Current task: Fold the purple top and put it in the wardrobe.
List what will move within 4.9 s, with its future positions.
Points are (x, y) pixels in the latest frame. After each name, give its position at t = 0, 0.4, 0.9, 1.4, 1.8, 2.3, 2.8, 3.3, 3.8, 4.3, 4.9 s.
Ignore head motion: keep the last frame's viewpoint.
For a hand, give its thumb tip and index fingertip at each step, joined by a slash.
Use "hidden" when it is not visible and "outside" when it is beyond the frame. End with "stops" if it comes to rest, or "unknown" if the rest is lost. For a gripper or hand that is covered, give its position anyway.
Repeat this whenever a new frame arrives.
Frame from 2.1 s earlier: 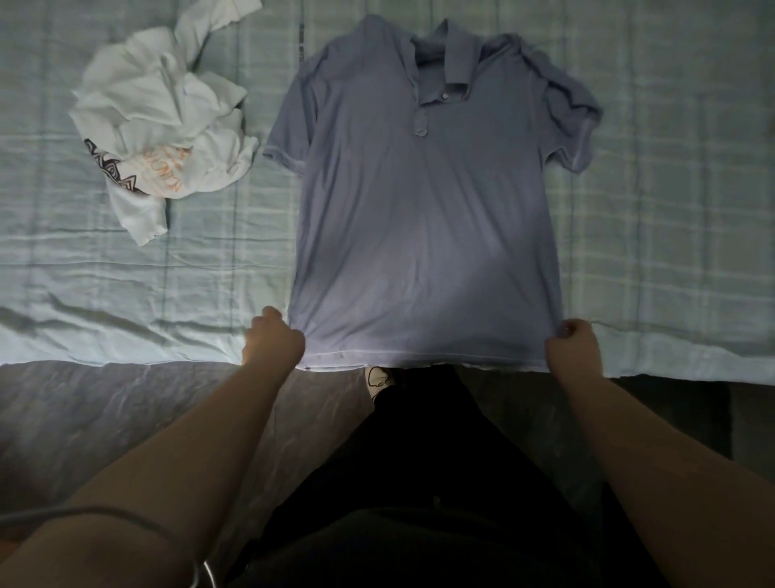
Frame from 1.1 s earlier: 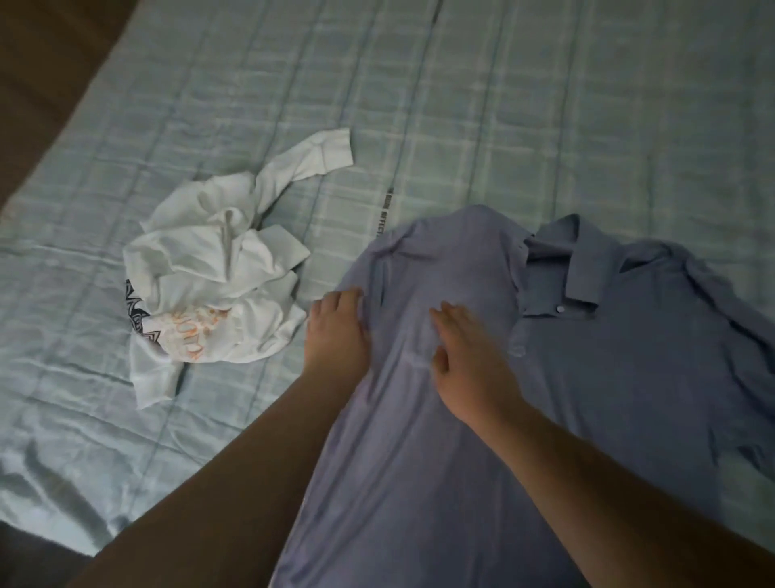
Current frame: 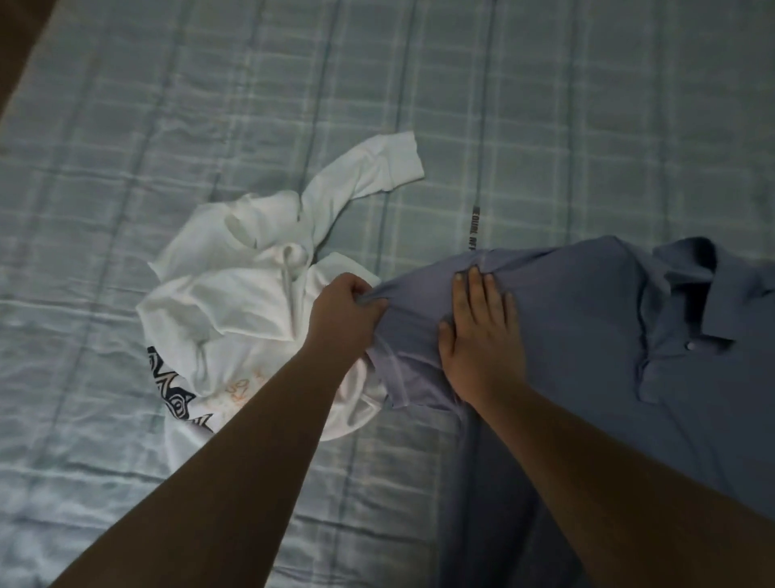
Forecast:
purple polo shirt: (618, 461) (625, 458) (696, 484) (700, 499) (686, 489) (698, 466) (659, 460) (664, 464) (641, 453) (626, 468) (624, 470)
left hand: (382, 299)/(368, 297) (401, 319)/(388, 315) (554, 351)/(540, 328) (540, 388)/(541, 349) (545, 395)/(531, 350) (659, 247)/(652, 227) (617, 278)/(586, 282) (603, 242)/(595, 260) (591, 238)/(607, 224) (576, 312)/(592, 280) (610, 325)/(604, 288)
right hand: (449, 321)/(465, 277) (448, 321)/(464, 275) (576, 364)/(591, 311) (605, 390)/(608, 339) (593, 383)/(594, 338) (770, 270)/(766, 260) (774, 256)/(759, 257) outside/(757, 237) (773, 255)/(743, 234) outside/(757, 302) (711, 325)/(713, 285)

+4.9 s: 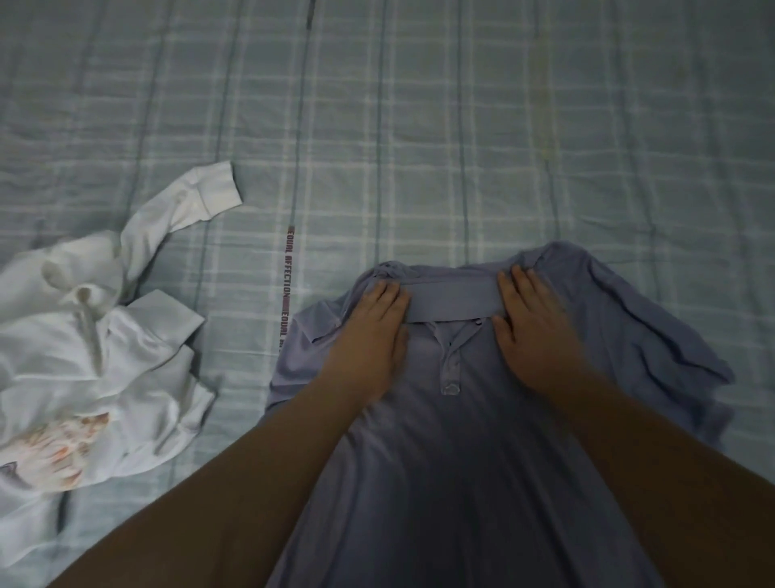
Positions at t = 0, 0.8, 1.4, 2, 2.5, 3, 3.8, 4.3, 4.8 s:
purple polo shirt: (460, 461) (468, 443) (473, 464) (473, 464) (437, 454) (465, 451) (465, 465) stops
left hand: (404, 327)/(402, 291) (288, 281)/(279, 277) (311, 358)/(304, 317) (377, 351)/(367, 306) (622, 361)/(629, 322) (678, 344)/(662, 300) (667, 344)/(659, 300) (671, 348)/(664, 308) (743, 453)/(735, 428)
right hand: (499, 315)/(508, 277) (329, 327)/(330, 291) (339, 344)/(347, 300) (414, 367)/(422, 321) (706, 365)/(725, 344) (749, 328)/(773, 329) (725, 429)/(746, 440) (760, 358)/(771, 358) (739, 345)/(753, 351)

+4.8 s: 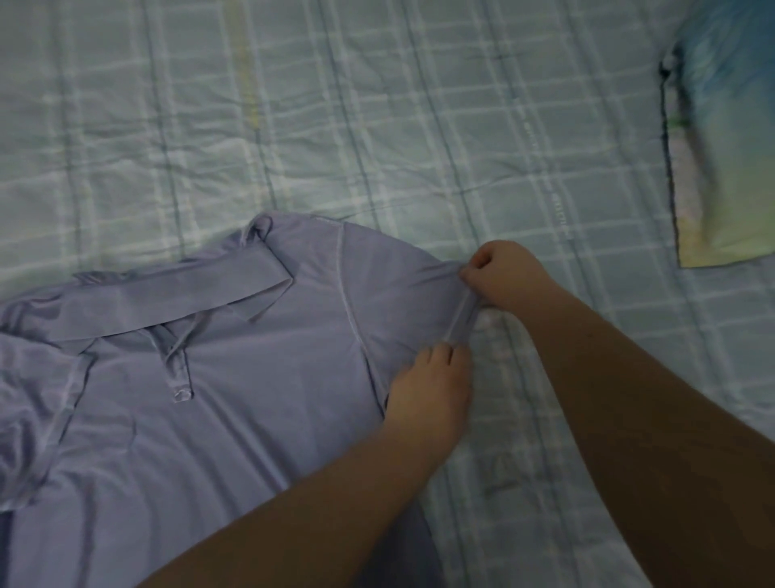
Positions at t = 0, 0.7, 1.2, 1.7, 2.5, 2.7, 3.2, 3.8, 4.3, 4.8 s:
purple polo shirt: (218, 461) (203, 490) (199, 487) (210, 469) (200, 495) (203, 515) (170, 558) outside outside outside
left hand: (461, 375)/(460, 353) (321, 436)/(303, 430) (269, 437)/(255, 435) (251, 325)/(243, 318) (188, 382)/(183, 377) (152, 467)/(151, 468) outside outside outside outside
right hand: (463, 271)/(471, 275) (289, 299)/(288, 304) (301, 317)/(286, 299) (297, 315)/(302, 267) (270, 352)/(287, 303) (305, 469)/(314, 411) outside outside outside outside

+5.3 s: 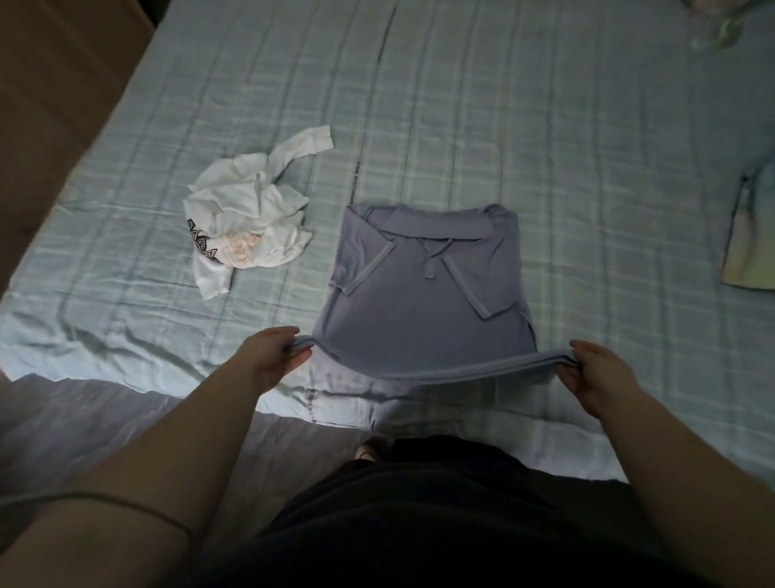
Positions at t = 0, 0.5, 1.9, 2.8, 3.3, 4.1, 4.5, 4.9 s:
purple polo shirt: (426, 309) (434, 274) (433, 254) (433, 254) (419, 248) (429, 246) (448, 249) (478, 251)
left hand: (296, 341)/(300, 334) (322, 238)/(325, 235) (391, 238)/(388, 218) (364, 286)/(363, 265) (317, 244)/(326, 239) (357, 210)/(349, 208) (374, 199)/(368, 201) (446, 194)/(440, 193)
right hand: (574, 353)/(568, 343) (543, 248)/(549, 259) (464, 245)/(471, 228) (416, 256)/(424, 237) (340, 295)/(338, 274) (339, 299)/(342, 283) (379, 287)/(385, 276) (462, 291)/(466, 284)

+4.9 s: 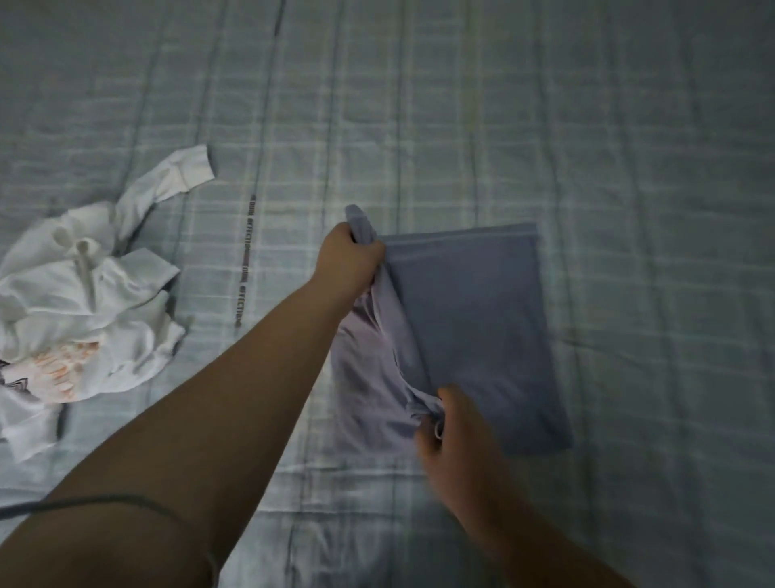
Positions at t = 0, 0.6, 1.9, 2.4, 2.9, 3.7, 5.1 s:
purple polo shirt: (448, 346) (483, 354) (471, 345) (468, 338) (467, 335) (467, 335) (459, 420)
left hand: (380, 245)/(372, 241) (529, 264)/(513, 243) (420, 262)/(409, 244) (399, 244)/(399, 225) (439, 283)/(429, 248) (430, 430)/(422, 385) (365, 546)/(412, 497)
right hand: (427, 422)/(434, 404) (555, 427)/(565, 416) (500, 263)/(506, 246) (501, 247)/(501, 233) (473, 287)/(480, 254) (504, 430)/(504, 382) (528, 568)/(493, 508)

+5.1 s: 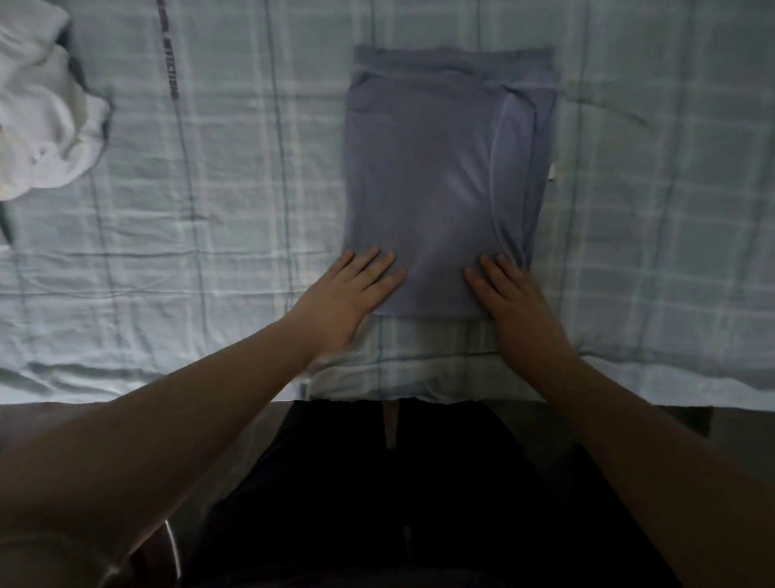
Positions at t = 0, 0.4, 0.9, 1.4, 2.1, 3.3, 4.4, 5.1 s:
purple polo shirt: (446, 188) (450, 137) (452, 113) (448, 119) (448, 120) hidden hidden hidden
left hand: (354, 306)/(397, 269) (340, 185)/(367, 167) (353, 43)/(335, 9) (412, 130)/(403, 83) (369, 97)/(342, 117) unknown
right hand: (502, 313)/(473, 275) (556, 208)/(544, 190) (552, 47)/(559, 40) (477, 126)/(493, 71) (513, 95)/(544, 118) unknown

